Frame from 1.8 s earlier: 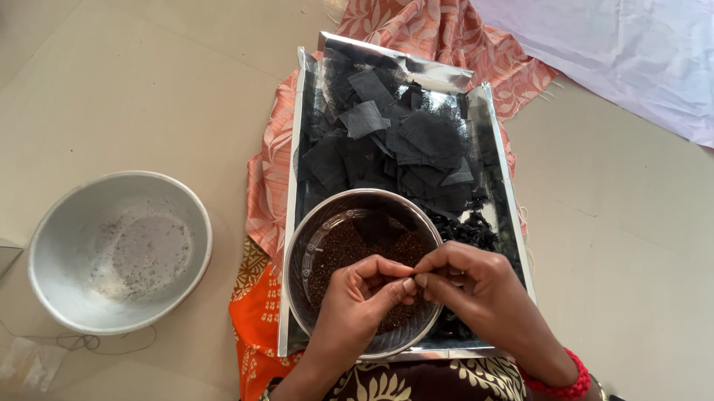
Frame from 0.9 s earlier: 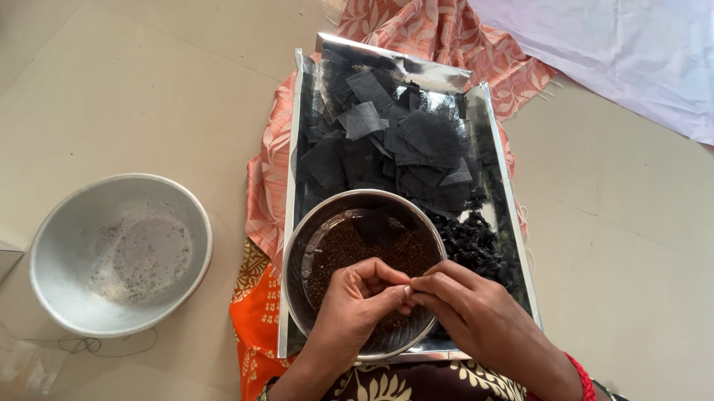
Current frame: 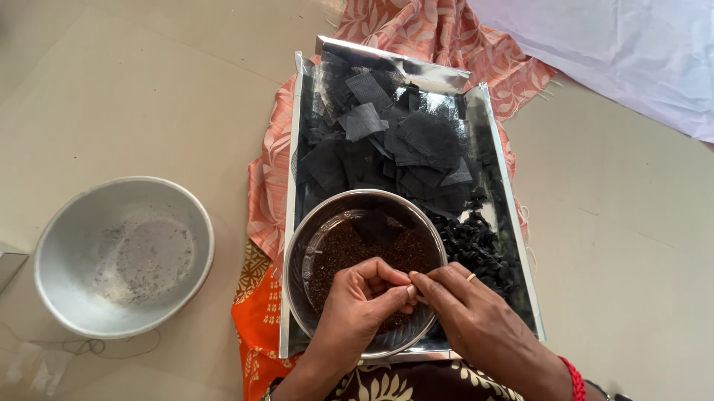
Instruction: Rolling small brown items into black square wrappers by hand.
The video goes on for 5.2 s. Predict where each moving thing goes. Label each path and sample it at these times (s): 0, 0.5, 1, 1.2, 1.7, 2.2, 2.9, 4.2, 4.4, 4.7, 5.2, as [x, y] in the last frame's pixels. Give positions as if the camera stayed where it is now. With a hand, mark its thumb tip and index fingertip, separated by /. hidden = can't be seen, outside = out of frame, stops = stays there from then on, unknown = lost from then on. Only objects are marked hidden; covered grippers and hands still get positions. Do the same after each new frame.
black square wrapper: [414, 287] [431, 294] [416, 291] [422, 293] [416, 296] [417, 298] [441, 288] hidden hidden hidden hidden
black square wrapper: [380, 227] [380, 227] [380, 227] [380, 227] [380, 227] [380, 227] [380, 227] [372, 233] [368, 233] [367, 235] [377, 246]
left hand: [410, 288]/[409, 286] [426, 306]/[424, 302] [412, 292]/[411, 286] [414, 296]/[416, 294] [411, 291]/[406, 284] [417, 303]/[411, 297] [413, 292]/[400, 279] [367, 260]/[358, 234] [367, 259]/[358, 234] [367, 248]/[368, 239] [369, 251]/[373, 252]
right hand: [437, 306]/[416, 275] [436, 290]/[451, 310] [441, 309]/[415, 277] [440, 310]/[431, 292] [425, 311]/[422, 269] [431, 313]/[424, 295] [439, 300]/[428, 266] [380, 253]/[386, 226] [388, 252]/[383, 228] [391, 267]/[383, 244] [413, 290]/[403, 272]

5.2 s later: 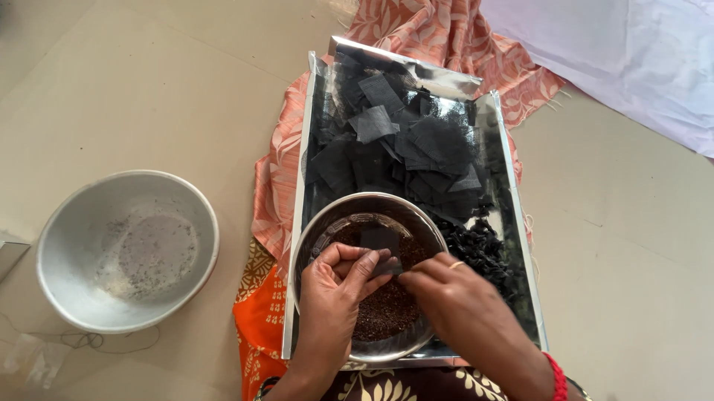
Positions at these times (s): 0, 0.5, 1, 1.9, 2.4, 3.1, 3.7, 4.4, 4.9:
black square wrapper: [380, 250] [383, 265] [392, 279] [389, 278] [394, 276] [400, 268] [407, 266] [406, 277] [403, 276]
left hand: [371, 254]/[375, 255] [378, 262]/[377, 244] [390, 270]/[405, 261] [376, 267]/[394, 257] [380, 268]/[396, 261] [389, 270]/[401, 265] [394, 279]/[395, 268] [397, 287]/[400, 280] [405, 284]/[396, 261]
right hand: [414, 295]/[404, 277] [418, 301]/[406, 288] [417, 282]/[404, 266] [420, 306]/[412, 289] [410, 285]/[407, 272] [419, 278]/[414, 265] [425, 283]/[420, 274] [417, 286]/[411, 274] [415, 282]/[413, 274]

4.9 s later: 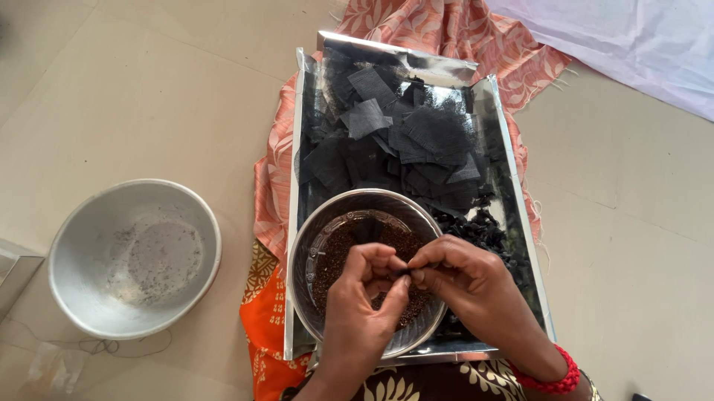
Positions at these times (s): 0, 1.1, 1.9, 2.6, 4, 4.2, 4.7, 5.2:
black square wrapper: [404, 272] [408, 282] [415, 277] [424, 278] [418, 280] [428, 287] [428, 286] [422, 290]
left hand: [408, 279]/[397, 257] [407, 278]/[407, 269] [412, 279]/[410, 270] [421, 286]/[417, 270] [415, 280]/[407, 271] [425, 291]/[417, 279] [424, 291]/[416, 281] [422, 290]/[411, 277]
right hand: [419, 277]/[416, 268] [418, 283]/[416, 277] [423, 280]/[422, 276] [429, 272]/[423, 272] [441, 302]/[414, 261] [439, 303]/[437, 289] [438, 287]/[435, 293] [442, 311]/[430, 278]

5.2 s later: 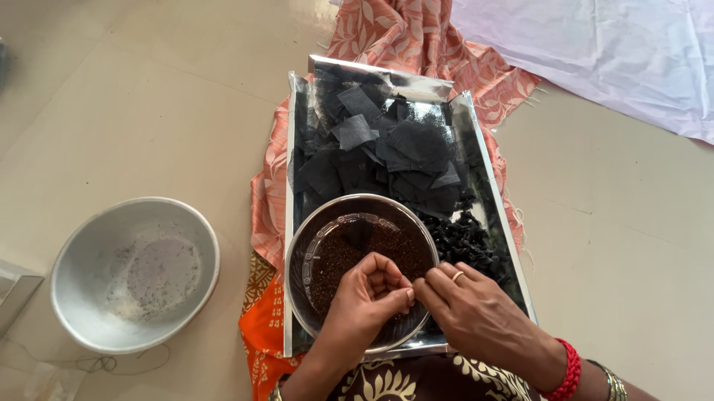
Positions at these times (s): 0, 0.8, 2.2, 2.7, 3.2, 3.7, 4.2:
black square wrapper: [413, 292] [459, 275] hidden hidden hidden hidden hidden
black square wrapper: [357, 235] [357, 235] [383, 254] [388, 247] [387, 248] [399, 245] [376, 236]
left hand: [412, 291]/[402, 280] [381, 273]/[383, 262] [381, 259]/[381, 258] [368, 254]/[366, 244] [371, 255]/[369, 241] [374, 247]/[378, 242] [355, 240]/[358, 237]
right hand: [433, 312]/[420, 280] [457, 285]/[459, 265] [397, 261]/[393, 263] [399, 256]/[397, 259] [392, 264]/[397, 257] [405, 250]/[397, 250] [390, 284]/[386, 278]

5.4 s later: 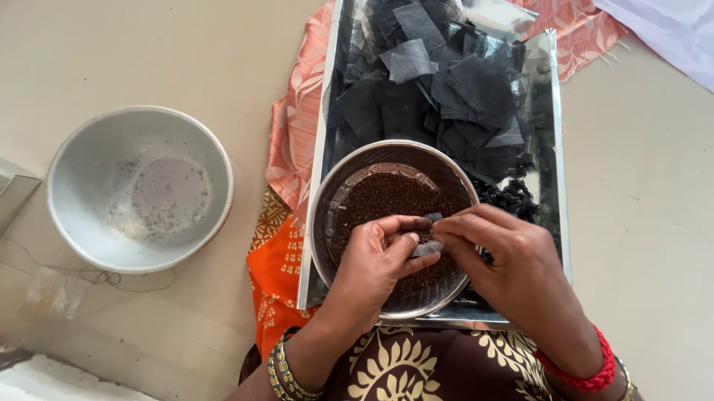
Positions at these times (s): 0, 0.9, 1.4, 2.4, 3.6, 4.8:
left hand: [416, 231]/[433, 226] [417, 233]/[437, 222] [421, 232]/[439, 223] [414, 230]/[432, 219] [420, 240]/[425, 233] [417, 232]/[416, 210]
right hand: [448, 239]/[440, 225] [450, 261]/[420, 234] [455, 243]/[448, 228] [448, 267]/[440, 231] [441, 250]/[436, 237] [446, 240]/[443, 232]

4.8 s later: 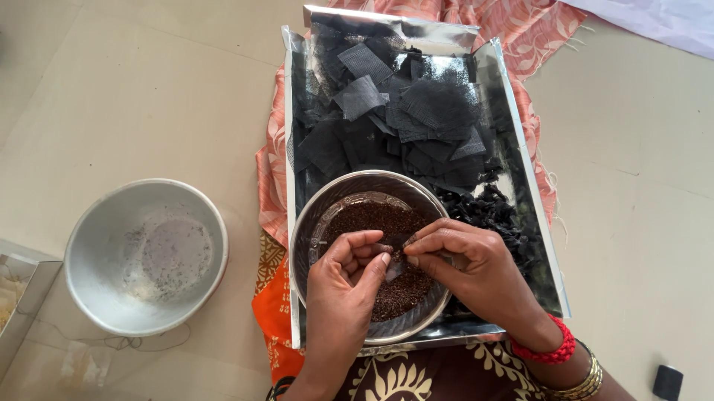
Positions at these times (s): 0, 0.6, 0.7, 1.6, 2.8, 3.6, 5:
black square wrapper: [394, 258] [399, 255] [398, 253] [396, 261] [412, 258] [419, 256] [414, 269]
left hand: [387, 256]/[385, 235] [400, 256]/[395, 234] [410, 268]/[390, 221] [383, 268]/[384, 257] [404, 262]/[404, 250] [413, 266]/[403, 242] [413, 266]/[406, 254]
right hand: [416, 260]/[412, 253] [416, 259]/[414, 250] [417, 255]/[416, 245] [414, 264]/[412, 248] [426, 262]/[423, 253] [425, 263]/[417, 251] [426, 279]/[417, 267]

